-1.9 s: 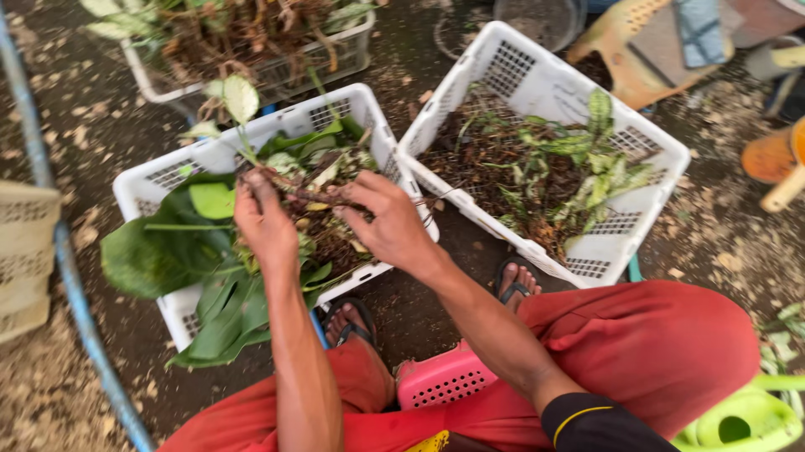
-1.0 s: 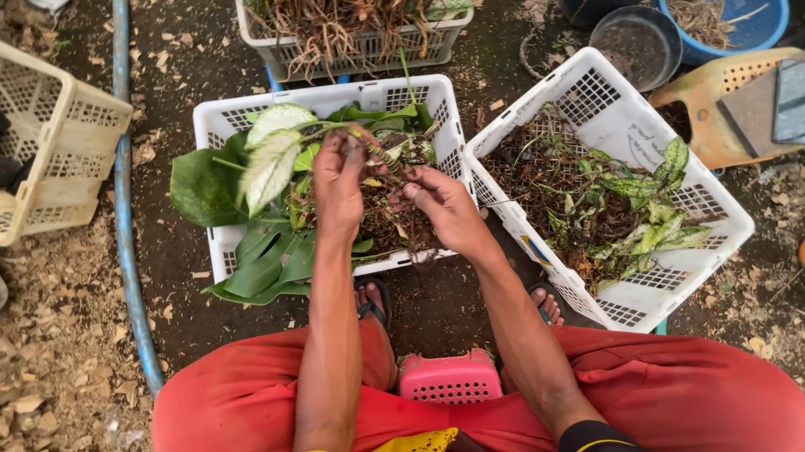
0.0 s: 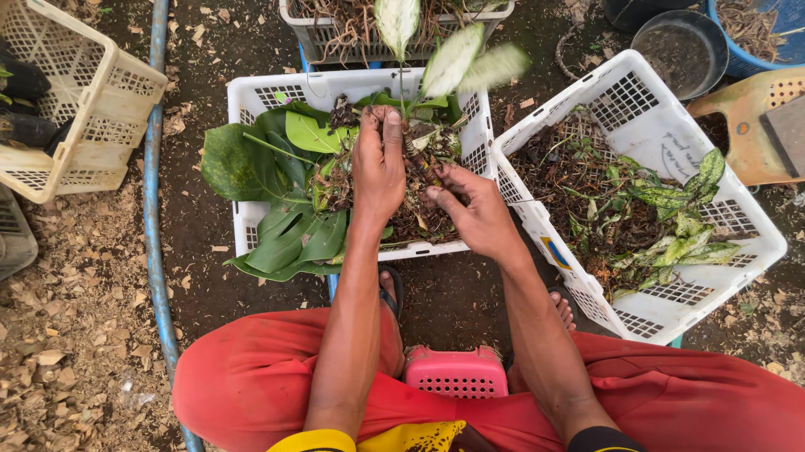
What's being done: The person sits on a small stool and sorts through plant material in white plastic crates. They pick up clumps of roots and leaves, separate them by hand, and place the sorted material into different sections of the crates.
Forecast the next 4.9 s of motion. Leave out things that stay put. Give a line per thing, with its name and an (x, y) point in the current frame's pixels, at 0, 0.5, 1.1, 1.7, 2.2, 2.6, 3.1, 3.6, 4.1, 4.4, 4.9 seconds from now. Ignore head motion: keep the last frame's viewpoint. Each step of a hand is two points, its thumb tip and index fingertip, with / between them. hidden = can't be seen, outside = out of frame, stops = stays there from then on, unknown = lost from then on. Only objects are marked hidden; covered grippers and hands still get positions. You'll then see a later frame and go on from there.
variegated plant cutting with thick stem: (405, 113) (414, 113) (406, 108) (395, 113) (444, 102) (419, 95) (407, 98) (421, 107) (433, 103) (440, 102) (449, 89)
left hand: (395, 113)/(400, 119) (404, 118)/(408, 118) (402, 117)/(409, 117) (394, 119)/(402, 124) (431, 136)/(430, 116) (440, 132)/(436, 126) (447, 134)/(430, 140) (461, 139)/(445, 145) (464, 143)/(447, 153) (468, 147)/(452, 149) (453, 142)/(451, 117)
right hand: (429, 193)/(426, 182) (455, 178)/(441, 175) (454, 169)/(429, 168) (448, 172)/(424, 169) (462, 166)/(446, 158) (444, 177)/(451, 163) (454, 167)/(463, 161) (469, 163)/(476, 157) (467, 165)/(475, 160) (473, 159)/(476, 159) (457, 173)/(466, 159)

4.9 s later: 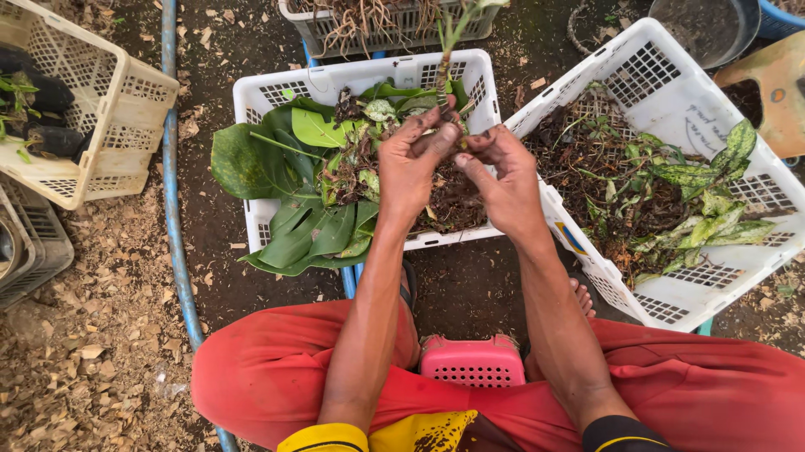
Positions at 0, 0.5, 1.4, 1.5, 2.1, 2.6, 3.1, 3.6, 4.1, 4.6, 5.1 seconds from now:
variegated plant cutting with thick stem: (444, 75) (454, 78) (443, 80) (438, 80) (450, 81) (447, 84) (420, 100) (437, 100) (423, 86) (482, 100) (504, 107)
left hand: (450, 130)/(448, 105) (464, 130)/(455, 120) (462, 131)/(445, 132) (454, 126)/(440, 121) (440, 126)/(440, 130) (444, 128)/(444, 126) (431, 115)/(427, 112) (429, 115)/(426, 116) (425, 117)/(430, 108) (471, 144)/(473, 129) (475, 152)/(474, 133)
right hand: (456, 161)/(465, 147) (471, 153)/(482, 143) (466, 152)/(477, 141) (464, 153)/(476, 142) (457, 150)/(469, 146) (452, 154)/(471, 153) (455, 159)/(458, 156) (449, 160)/(458, 154) (462, 151)/(463, 145) (490, 140)/(495, 135) (488, 150)/(493, 141)

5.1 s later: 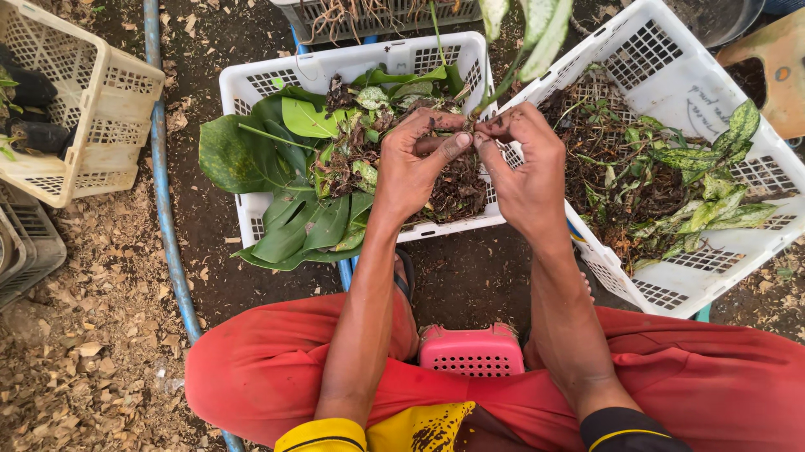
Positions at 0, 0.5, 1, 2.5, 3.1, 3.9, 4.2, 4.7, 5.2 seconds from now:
variegated plant cutting with thick stem: (496, 93) (498, 99) (477, 79) (472, 81) (384, 78) (404, 77) (376, 78) (375, 73) (374, 93)
left hand: (467, 141)/(465, 122) (470, 139)/(470, 118) (459, 133)/(461, 115) (469, 140)/(459, 126) (412, 101)/(410, 94) (445, 120)/(441, 86) (434, 109)/(423, 89) (432, 105)/(421, 87) (452, 122)/(444, 96)
right hand: (480, 139)/(485, 129) (488, 129)/(493, 129) (489, 131)/(493, 131) (484, 135)/(486, 133) (473, 150)/(474, 138) (470, 132)/(471, 135) (446, 158)/(459, 141) (456, 140)/(466, 137) (456, 144)/(463, 134)

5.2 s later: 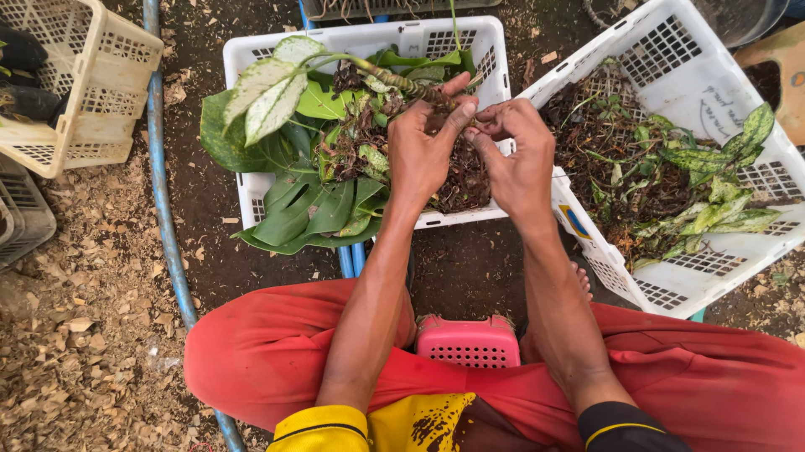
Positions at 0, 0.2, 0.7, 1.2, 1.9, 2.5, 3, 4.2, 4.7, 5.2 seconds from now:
variegated plant cutting with thick stem: (390, 78) (377, 85) (407, 58) (412, 51) (394, 53) (381, 55) (394, 57) (442, 62) (441, 65) (456, 76)
left hand: (468, 113)/(461, 85) (453, 95)/(452, 68) (467, 104)/(452, 80) (454, 103)/(442, 65) (436, 91)/(423, 57) (423, 90)/(407, 56) (432, 91)/(436, 69) (468, 104)/(463, 96) (468, 107)/(464, 96) (477, 112)/(469, 99)
right hand: (471, 136)/(479, 125) (495, 120)/(494, 112) (474, 133)/(482, 125) (469, 147)/(476, 137) (467, 144)/(477, 136) (459, 146)/(472, 126) (464, 145)/(474, 135) (467, 142)/(472, 117) (475, 133)/(484, 125) (489, 116)/(491, 117)

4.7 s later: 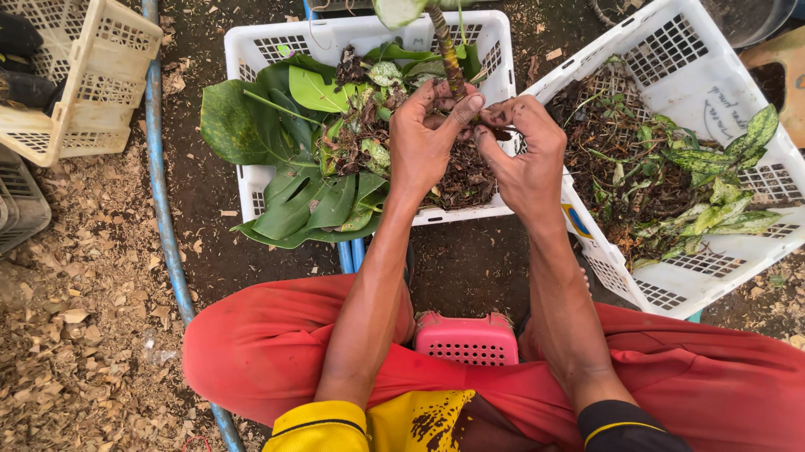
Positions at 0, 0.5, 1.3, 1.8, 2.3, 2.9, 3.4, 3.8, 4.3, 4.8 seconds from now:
variegated plant cutting with thick stem: (450, 59) (465, 70) (454, 58) (446, 61) (456, 64) (464, 56) (454, 58) (464, 58) (466, 58) (435, 56)
left hand: (477, 103)/(472, 91) (485, 108)/(477, 94) (474, 98)/(475, 90) (475, 98)/(474, 96) (486, 101)/(478, 98) (485, 104)/(480, 92) (487, 104)/(490, 82) (482, 106)/(483, 87) (489, 105)/(476, 100) (478, 100)/(446, 111)
right hand: (483, 129)/(492, 121) (496, 113)/(498, 113) (474, 141)/(490, 113) (487, 137)/(493, 118) (496, 127)/(499, 123) (493, 123)/(498, 117) (510, 123)/(513, 111) (498, 130)/(503, 130) (502, 115)/(512, 117) (496, 121)/(505, 120)

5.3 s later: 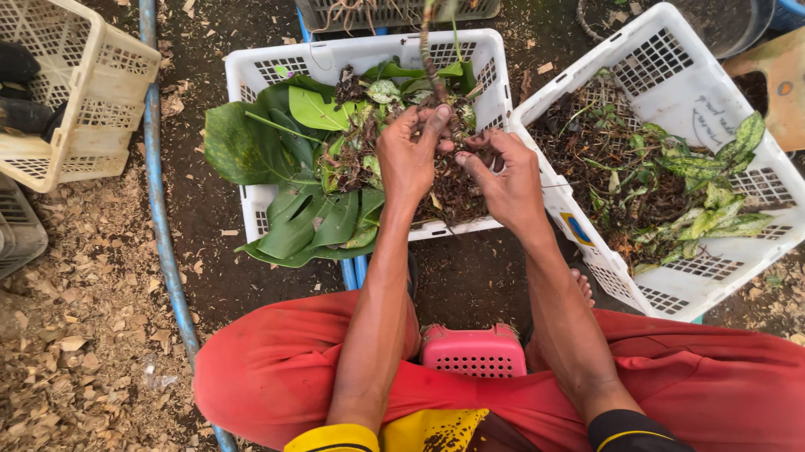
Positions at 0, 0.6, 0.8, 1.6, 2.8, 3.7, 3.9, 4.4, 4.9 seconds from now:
clump of stems with roots and soil: (631, 201) hidden hidden (625, 234) (635, 167) (663, 144) (652, 136) (645, 141) (628, 132)
small cutting with dark green leaf: hidden hidden hidden hidden hidden hidden hidden (726, 148) (773, 177)
left hand: (446, 114)/(445, 122) (409, 114)/(411, 108) (412, 108)/(413, 99) (572, 112)/(570, 106) (588, 143)/(586, 139) (652, 144)/(633, 131) (643, 133)/(615, 121) (637, 136)/(599, 119) (625, 132)/(593, 116)

